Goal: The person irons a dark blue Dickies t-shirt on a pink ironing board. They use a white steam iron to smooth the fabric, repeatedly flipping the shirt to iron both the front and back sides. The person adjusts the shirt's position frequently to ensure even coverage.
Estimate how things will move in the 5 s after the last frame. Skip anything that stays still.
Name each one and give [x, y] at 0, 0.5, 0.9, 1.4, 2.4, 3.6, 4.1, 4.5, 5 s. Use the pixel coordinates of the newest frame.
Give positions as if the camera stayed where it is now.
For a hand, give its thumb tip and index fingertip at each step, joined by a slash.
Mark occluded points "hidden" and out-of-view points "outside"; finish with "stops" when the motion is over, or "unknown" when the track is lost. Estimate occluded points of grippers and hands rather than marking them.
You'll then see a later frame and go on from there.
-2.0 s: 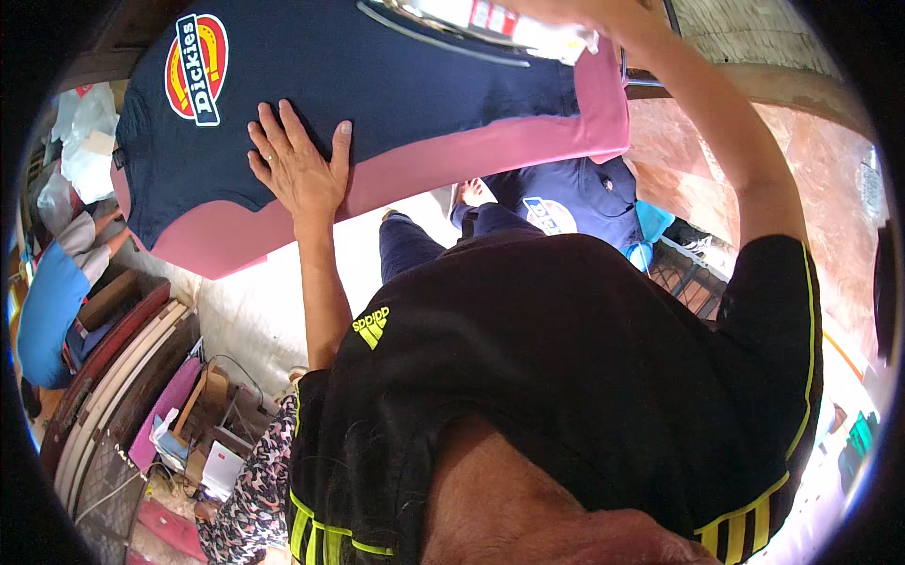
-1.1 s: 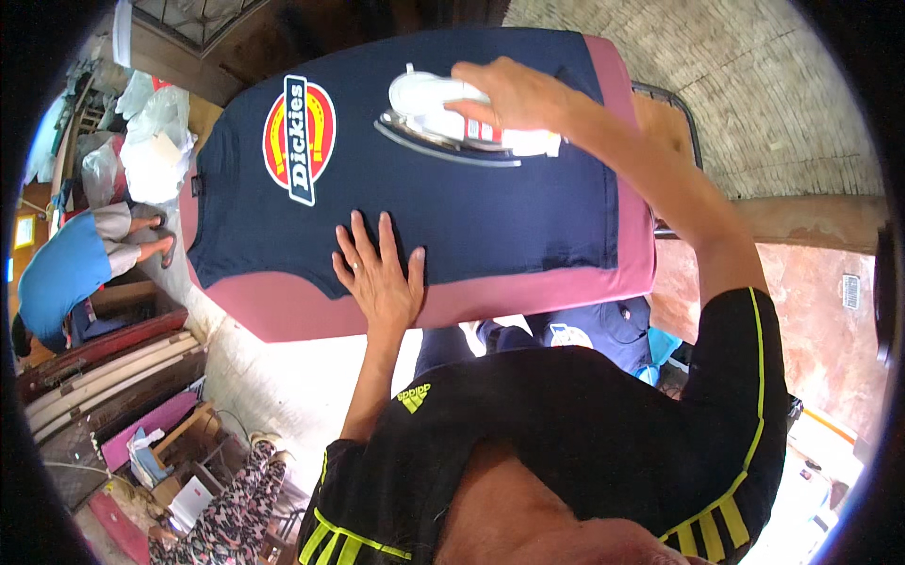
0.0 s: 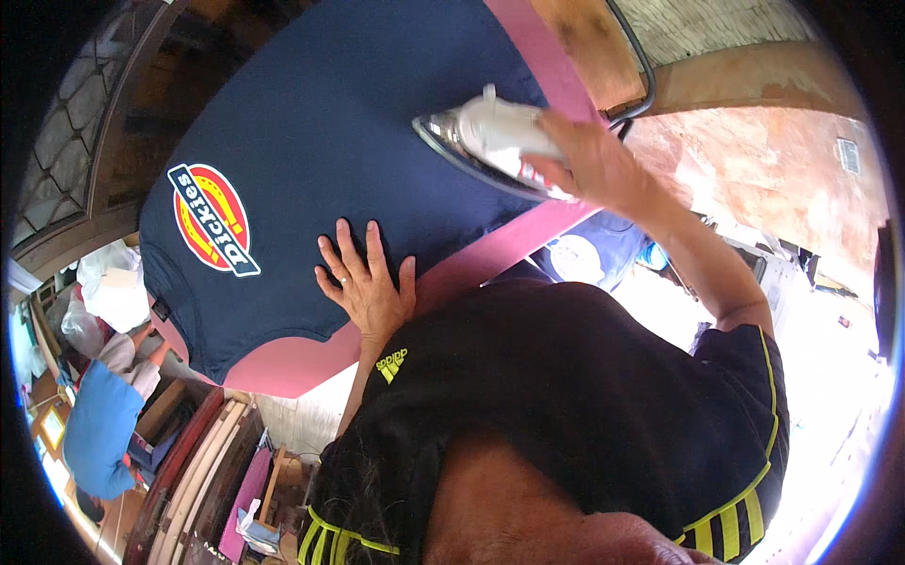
dark blue sleeveless Dickies shirt: [339, 177] [349, 153] [361, 128] [369, 144] [339, 189] [365, 260] [352, 260] [354, 230] [315, 250]
white steam iron: [502, 145] [601, 55] [608, 67] [620, 47] stops
left hand: [407, 259]/[370, 222] [479, 141]/[475, 111] [503, 80]/[524, 68] [527, 67]/[536, 59] [252, 307]/[232, 302] [265, 405]/[257, 394] [275, 391]/[259, 386] [188, 303]/[172, 295] [184, 311]/[182, 306]
right hand: [523, 165]/[532, 129] [610, 19]/[617, 31] [617, 25]/[619, 37] [509, 95]/[490, 79] [587, 151]/[563, 116] [643, 243]/[635, 234] [600, 241]/[595, 225] [273, 152]/[264, 138] [246, 169]/[239, 158]

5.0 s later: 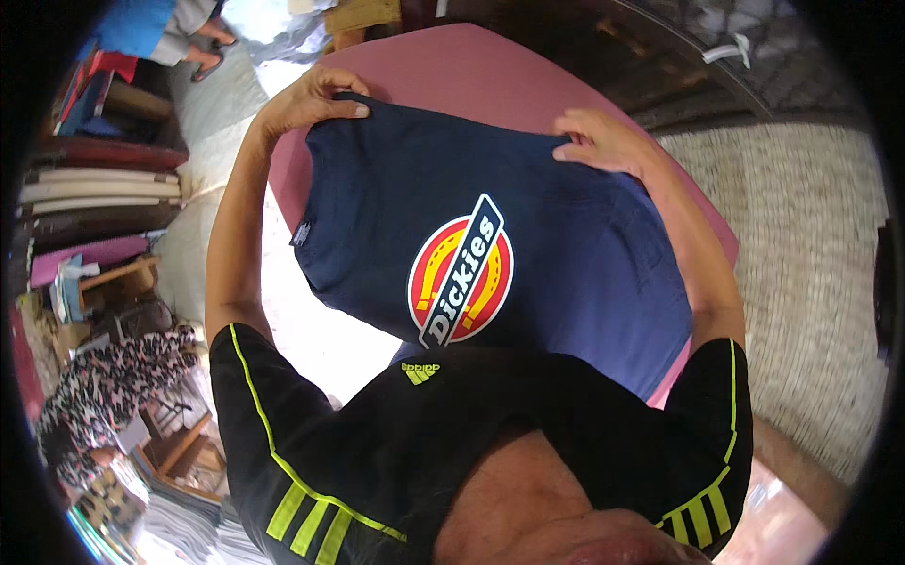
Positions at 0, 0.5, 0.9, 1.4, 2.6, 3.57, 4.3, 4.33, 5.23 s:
dark blue sleeveless Dickies shirt: [509, 254] [499, 242] [505, 226] [503, 226] [493, 240] [530, 271] [553, 287] [554, 290] [561, 303]
white steam iron: [717, 364] [717, 364] [717, 364] [717, 364] [717, 364] [717, 364] [717, 364] [717, 364] [697, 392]
left hand: [366, 112]/[368, 107] [354, 119]/[363, 108] [385, 133]/[374, 122] [387, 105]/[376, 96] [340, 119]/[333, 109] [565, 189]/[569, 144] [568, 190]/[582, 147] [582, 211]/[602, 173] [695, 275]/[714, 250]
right hand: [558, 156]/[560, 140] [570, 148]/[574, 137] [561, 149]/[568, 139] [571, 145]/[574, 143] [375, 106]/[348, 91] [589, 200]/[617, 177] [707, 250]/[729, 250] [706, 249]/[728, 247] [721, 382]/[721, 377]

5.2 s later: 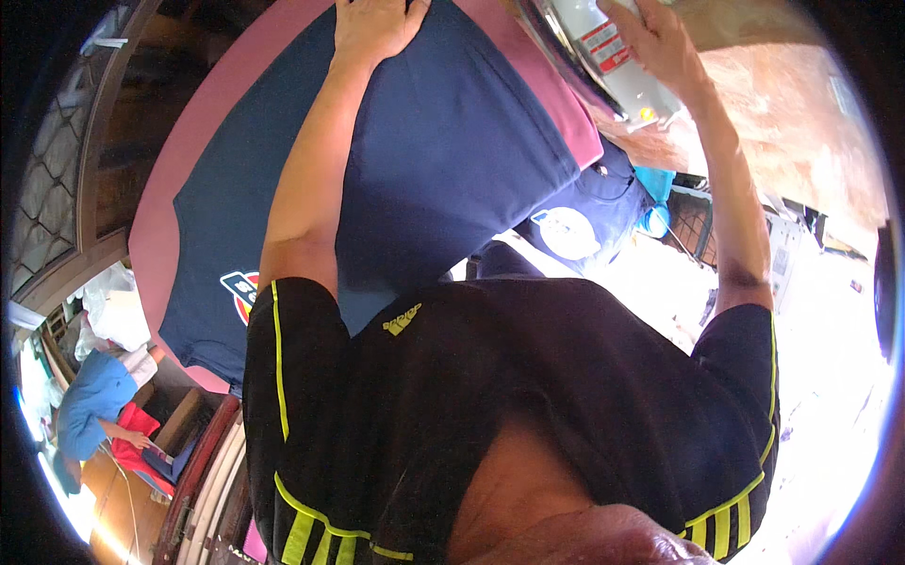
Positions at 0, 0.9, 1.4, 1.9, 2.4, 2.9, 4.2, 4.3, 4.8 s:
dark blue sleeveless Dickies shirt: [382, 191] [348, 201] [347, 201] [335, 207] [323, 215] [315, 234] [346, 190] [348, 192] [334, 214]
white steam iron: [601, 54] outside [395, 18] [340, 68] [293, 178] [213, 159] outside [354, 8] [397, 38]
left hand: outside [293, 60]/[277, 54] [282, 56]/[272, 54] [238, 107]/[223, 110] [210, 158]/[198, 151] [182, 204]/[174, 198] [293, 160]/[238, 154] [364, 151]/[299, 127] [481, 232]/[474, 202]
right hand: [603, 10]/[605, 6] outside outside [299, 39]/[316, 18] [280, 150]/[295, 122] [184, 157]/[186, 127] outside outside [421, 5]/outside

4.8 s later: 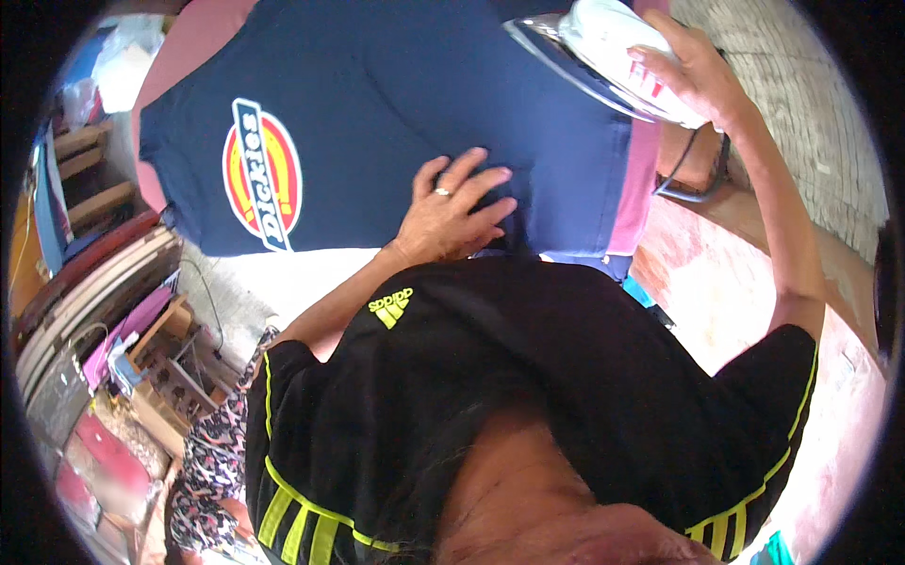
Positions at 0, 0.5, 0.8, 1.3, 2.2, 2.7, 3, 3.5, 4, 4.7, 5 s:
dark blue sleeveless Dickies shirt: [389, 127] [369, 128] [391, 114] [384, 119] [358, 120] [356, 127] [348, 131] [343, 135] [337, 127] [382, 107] [394, 124]
white steam iron: [615, 64] [489, 64] [499, 82] [351, 35] [185, 92] [165, 115] [160, 124] [165, 122] [169, 117] [180, 168] [163, 194]
left hand: [496, 238]/[513, 212] [186, 136]/[163, 141] [158, 111]/[152, 119] [158, 111]/[159, 118] [162, 124]/[161, 123] [167, 137]/[159, 144] [165, 141]/[159, 147] [166, 140]/[161, 147] [153, 157]/[152, 160] [209, 231]/[221, 239] [207, 232]/[220, 237]
right hand: [627, 45]/[632, 30] [478, 27]/[510, 25] [494, 52]/[525, 51] [338, 14]/outside [158, 91]/[167, 62] [131, 122]/[143, 91] [132, 127]/[143, 98] [142, 122]/[147, 96] [147, 115]/[150, 93] [176, 150]/[161, 138] [154, 195]/[146, 177]

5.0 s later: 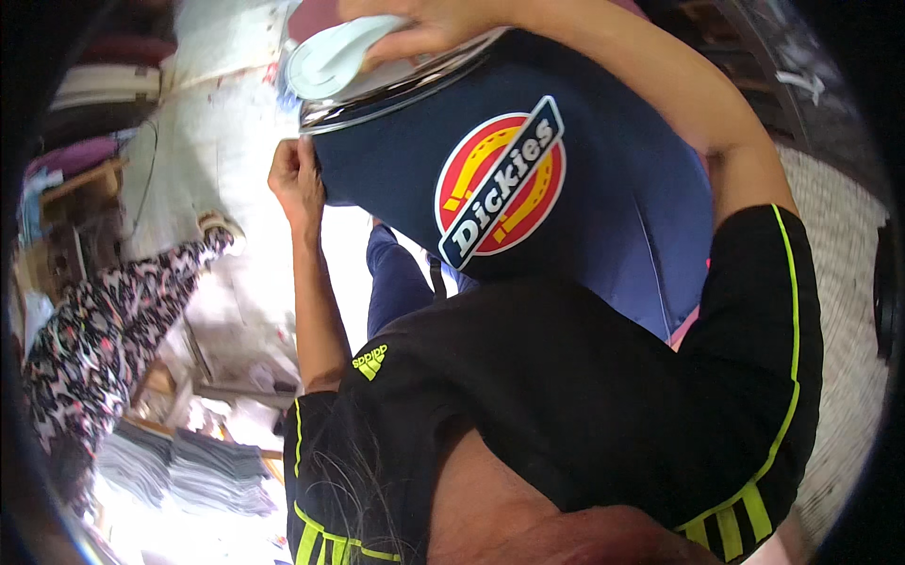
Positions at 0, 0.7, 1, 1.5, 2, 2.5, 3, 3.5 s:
dark blue sleeveless Dickies shirt: [552, 198] [538, 178] [526, 178] [522, 190] [526, 186] [529, 182] [574, 205] [574, 205]
white steam iron: [389, 68] [782, 312] [686, 209] [645, 138] [647, 132] [667, 266] [710, 335] [704, 328]
left hand: [306, 135]/[311, 152] [512, 45]/[508, 5] [484, 0]/outside [490, 6]/outside unknown
right hand: [383, 55]/[386, 17] [794, 284]/[795, 277] [691, 198]/[699, 193] [644, 139]/[667, 139] [650, 131]/[671, 132] [677, 257]/[687, 260] [728, 318]/[719, 325] [728, 320]/[718, 323]

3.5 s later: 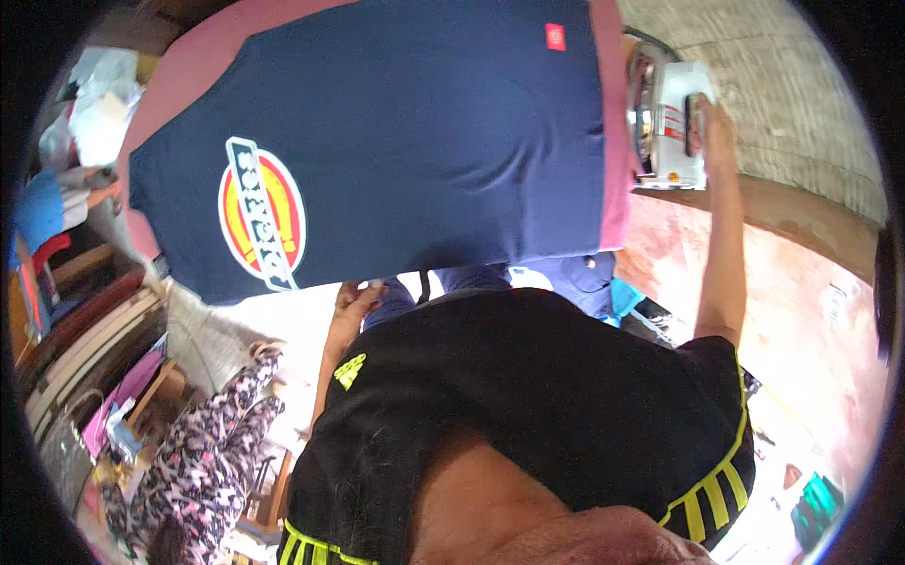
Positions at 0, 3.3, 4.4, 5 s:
dark blue sleeveless Dickies shirt: [382, 148] [202, 156] [375, 184] [376, 176]

